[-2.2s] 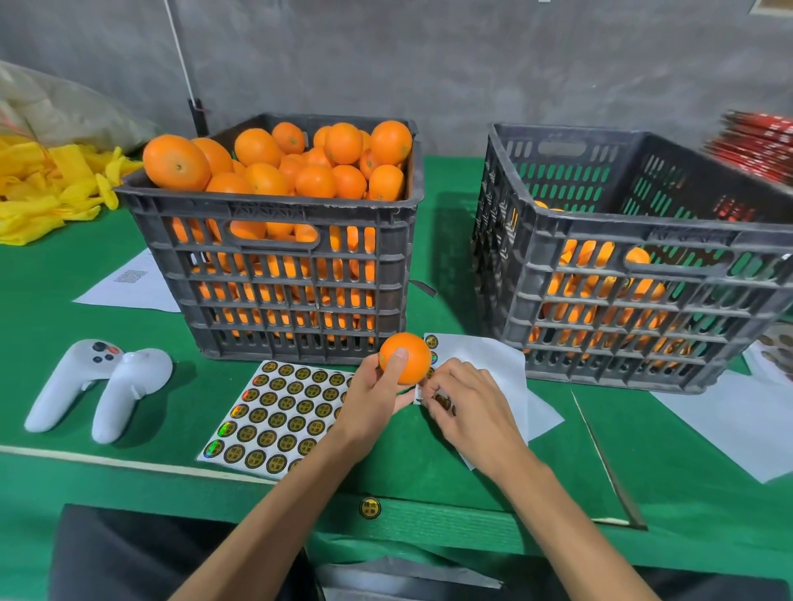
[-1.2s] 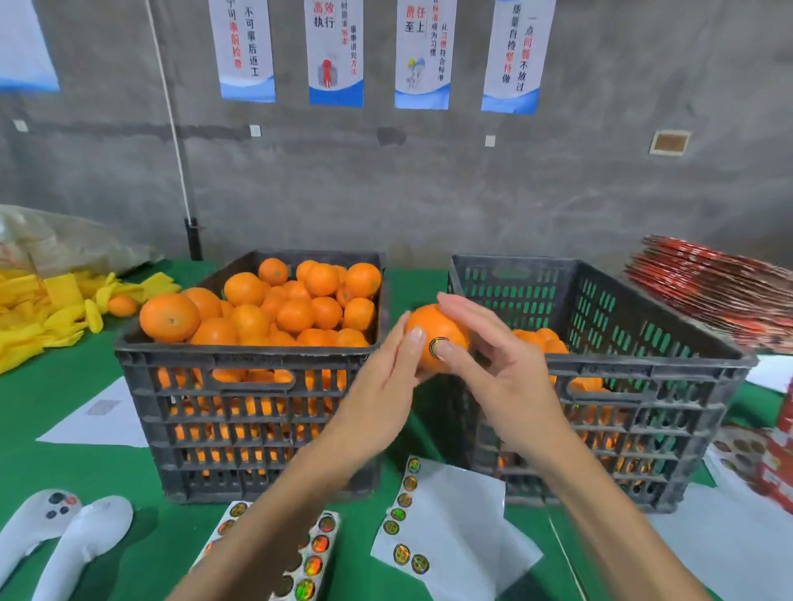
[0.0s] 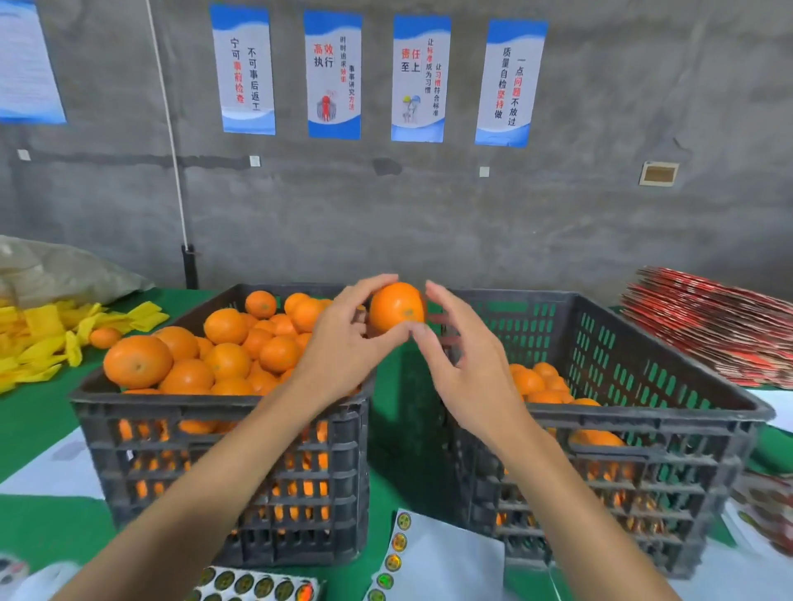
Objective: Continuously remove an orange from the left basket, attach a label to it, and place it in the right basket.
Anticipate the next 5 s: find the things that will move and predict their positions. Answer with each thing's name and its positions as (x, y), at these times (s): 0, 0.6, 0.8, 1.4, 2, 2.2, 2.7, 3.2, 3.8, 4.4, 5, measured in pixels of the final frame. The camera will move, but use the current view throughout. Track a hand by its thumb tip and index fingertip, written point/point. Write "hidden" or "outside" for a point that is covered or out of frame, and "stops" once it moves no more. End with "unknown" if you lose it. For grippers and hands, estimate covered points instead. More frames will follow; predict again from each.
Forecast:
orange: (396, 309) (421, 548) (397, 546) stops
white label sheet with few stickers: (444, 563) (444, 563) (444, 600) (444, 600) outside outside outside outside outside stops
left hand: (414, 327)/(398, 280) (428, 572)/(427, 512) (408, 560)/(394, 515) (401, 556)/(391, 519) (400, 552)/(390, 518) stops
right hand: (421, 326)/(429, 286) (416, 545)/(426, 504) outside/(411, 590) outside outside outside outside outside outside outside outside

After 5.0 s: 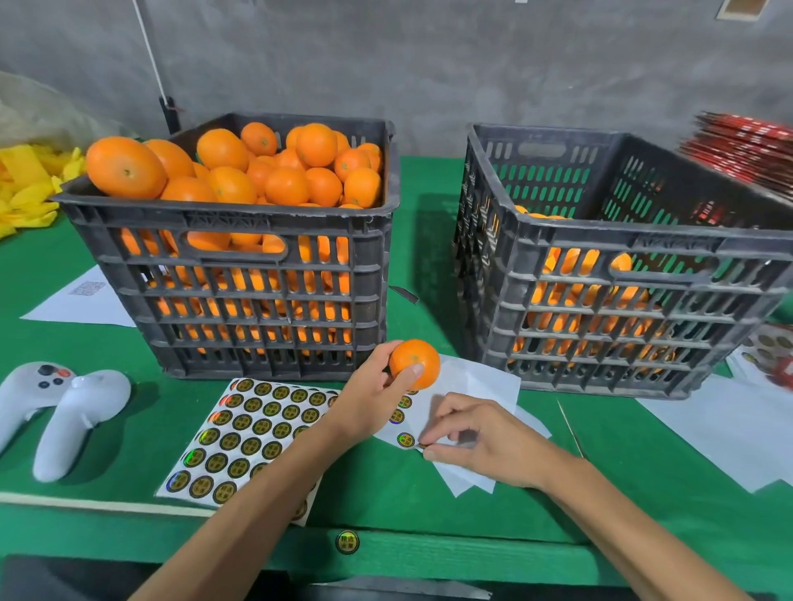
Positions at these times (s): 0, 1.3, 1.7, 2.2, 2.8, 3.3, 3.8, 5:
orange: (414, 364) (468, 248) (564, 143) hidden hidden hidden hidden hidden
orange: hidden hidden hidden (363, 161) (416, 345) (397, 375) (399, 377) (383, 401)
white label sheet with few stickers: (456, 415) (497, 385) (497, 385) (497, 385) (497, 385) (475, 411) (475, 403) (429, 426)
left hand: (420, 367)/(409, 344) (483, 237)/(462, 242) (378, 191)/(382, 183) (380, 167)/(374, 140) (427, 367)/(412, 316) (411, 387)/(391, 352) (412, 390)/(397, 352) (421, 385)/(414, 389)
right hand: (424, 452)/(418, 444) (441, 290)/(498, 213) (544, 156)/(586, 88) (516, 170)/(512, 151) (431, 380)/(435, 335) (398, 464)/(389, 436) (393, 448)/(393, 436) (417, 373)/(404, 387)

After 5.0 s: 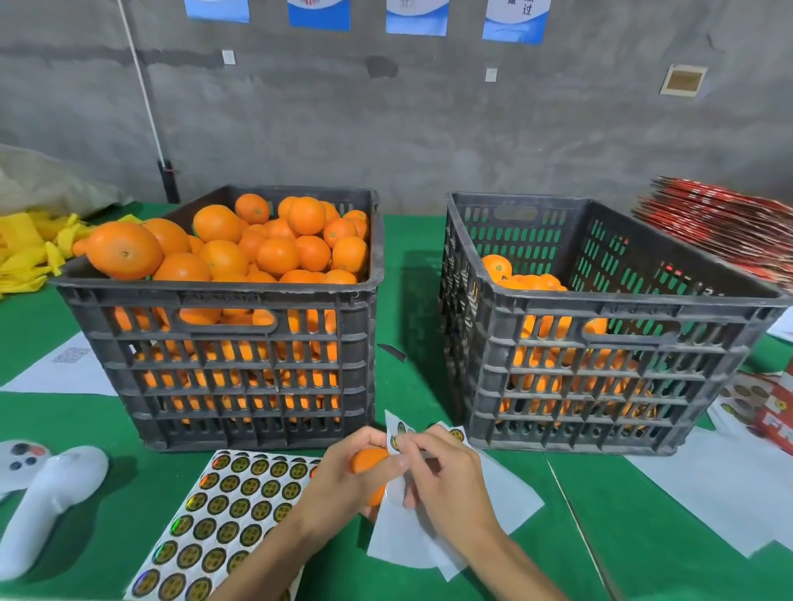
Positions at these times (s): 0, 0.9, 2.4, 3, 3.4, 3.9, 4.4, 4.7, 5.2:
orange: (370, 472) (366, 475) (522, 222) hidden hidden hidden hidden hidden hidden
large orange: (124, 250) (124, 250) (124, 250) (150, 238) (301, 281) (365, 463) (367, 478) (367, 478) (363, 471)
white label sheet with few stickers: (415, 508) (418, 519) (412, 473) (412, 473) (412, 473) (407, 515) (404, 503) (401, 499) (402, 490)
round sticker: hidden hidden (393, 444) (393, 444) (393, 444) (393, 444) (393, 444) (388, 445) (402, 405)
left hand: (409, 454)/(402, 457) (393, 448)/(395, 472) (290, 231)/(272, 206) (185, 245)/(179, 228) (338, 277)/(334, 243) (383, 436)/(389, 429) (380, 448)/(383, 445) (380, 448)/(381, 443) (368, 437)/(377, 433)
right hand: (405, 439)/(393, 456) (415, 439)/(413, 466) (508, 257)/(531, 195) (417, 265)/(417, 236) (381, 320)/(377, 287) (385, 470)/(390, 443) (387, 461)/(387, 436) (388, 451)/(385, 447) (413, 406)/(411, 416)

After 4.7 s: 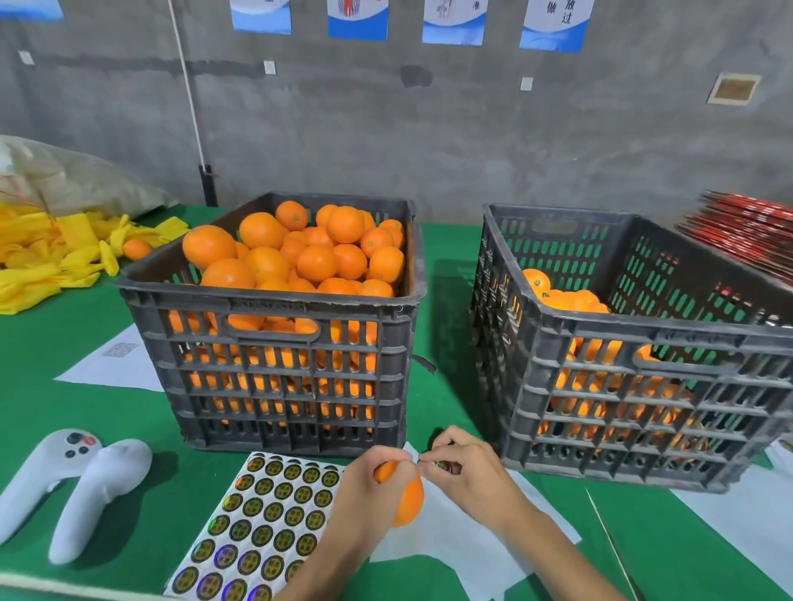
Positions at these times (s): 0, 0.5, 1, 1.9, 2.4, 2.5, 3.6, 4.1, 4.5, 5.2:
large orange: (398, 492) (394, 484) (423, 360) (671, 358) stops
orange: hidden hidden hidden hidden (415, 305) (427, 362) (427, 452) (477, 292) (602, 262) hidden
white label sheet with few stickers: (446, 523) (473, 521) stops
round sticker: (423, 461) (441, 423) hidden hidden hidden hidden hidden hidden hidden hidden
round sticker: (445, 466) (445, 466) (445, 466) (445, 466) (445, 466) (445, 466) (446, 431) hidden hidden hidden
left hand: (413, 462)/(413, 457) (401, 451)/(410, 447) (406, 294)/(437, 310) (353, 325)/(323, 301) (404, 271)/(416, 263) (422, 334)/(430, 324) (422, 420)/(433, 417) (471, 262)/(480, 251) (309, 296)/(305, 294) (293, 278)/(299, 270)
right hand: (419, 465)/(416, 461) (448, 422)/(446, 432) (423, 403)/(446, 332) (551, 295)/(545, 268) (473, 378)/(460, 358) (458, 411)/(446, 395) (454, 436)/(447, 435) (466, 324)/(502, 261) (581, 284)/(599, 237) (548, 302)/(537, 284)

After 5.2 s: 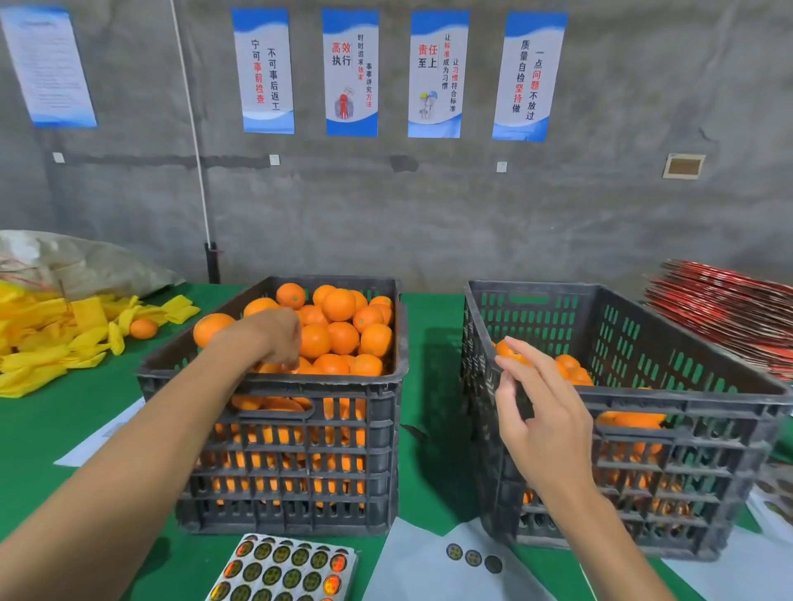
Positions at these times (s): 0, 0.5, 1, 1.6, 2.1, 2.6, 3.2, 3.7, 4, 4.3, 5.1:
orange: hidden hidden (359, 313) (424, 523) (416, 526) (412, 529) (461, 366) (539, 358) hidden hidden hidden
orange: (375, 340) (375, 340) (375, 340) (375, 340) (375, 340) (375, 340) (375, 340) (378, 338) (380, 342) (377, 341) (430, 473)
white label sheet with few stickers: (436, 568) (436, 568) (436, 568) outside outside stops
round sticker: (455, 551) (455, 551) (455, 551) (455, 551) (447, 550) (448, 508) hidden hidden hidden hidden hidden
left hand: (291, 358)/(296, 350) (271, 372)/(271, 360) (375, 324)/(357, 291) (430, 512)/(431, 508) (415, 513)/(421, 516) (414, 507)/(418, 512) (448, 363)/(459, 363) (377, 340)/(385, 322) (368, 351)/(389, 323) (375, 358)/(385, 327) (451, 499)/(428, 445)
right hand: (512, 377)/(502, 361) (507, 388)/(501, 369) (463, 422)/(454, 401) (447, 561)/(451, 535) (446, 556)/(448, 549) (455, 515)/(451, 518) (452, 393)/(475, 341) (555, 369)/(536, 344) (551, 364)/(534, 342) (550, 362)/(535, 333) (467, 501)/(456, 483)

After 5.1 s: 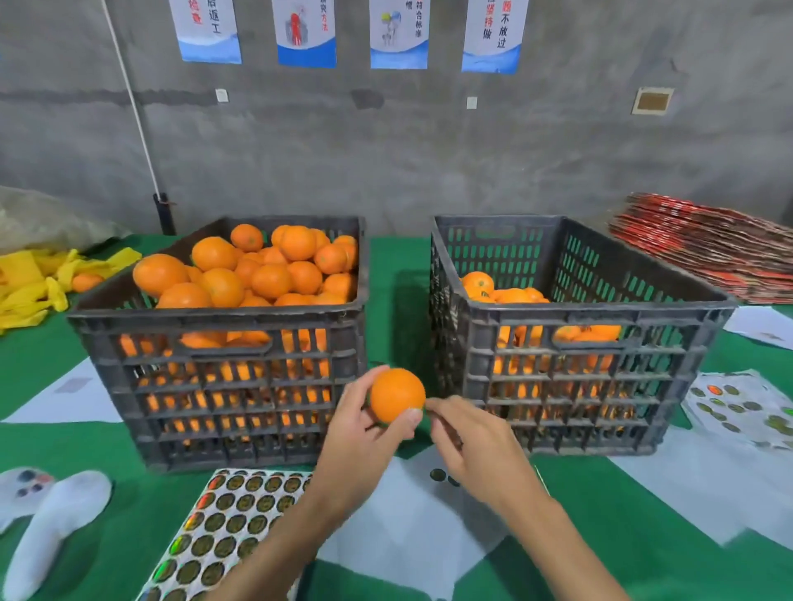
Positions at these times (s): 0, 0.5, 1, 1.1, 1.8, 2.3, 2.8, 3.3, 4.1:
orange: (396, 395) (399, 460) (396, 463) (396, 458) (452, 249) (498, 265) hidden hidden hidden
orange: hidden hidden hidden hidden hidden hidden (330, 287) (405, 290) (393, 443)
white label sheet with few stickers: (403, 527) (412, 520) (395, 528) (390, 439) (390, 439) (390, 439) (390, 439) (390, 439) (408, 520)
round sticker: (437, 475) (435, 474) (432, 461) (437, 441) hidden hidden hidden hidden hidden
left hand: (416, 416)/(393, 369) (410, 461)/(404, 462) (406, 459)/(400, 463) (409, 450)/(404, 457) (415, 238)/(434, 266) unknown
right hand: (433, 419)/(423, 404) (426, 481)/(429, 466) (442, 459)/(437, 472) (445, 441)/(437, 448) (441, 281)/(473, 234) (506, 271)/(513, 256) (497, 281)/(495, 269) (414, 342)/(444, 284) (433, 482)/(439, 460)

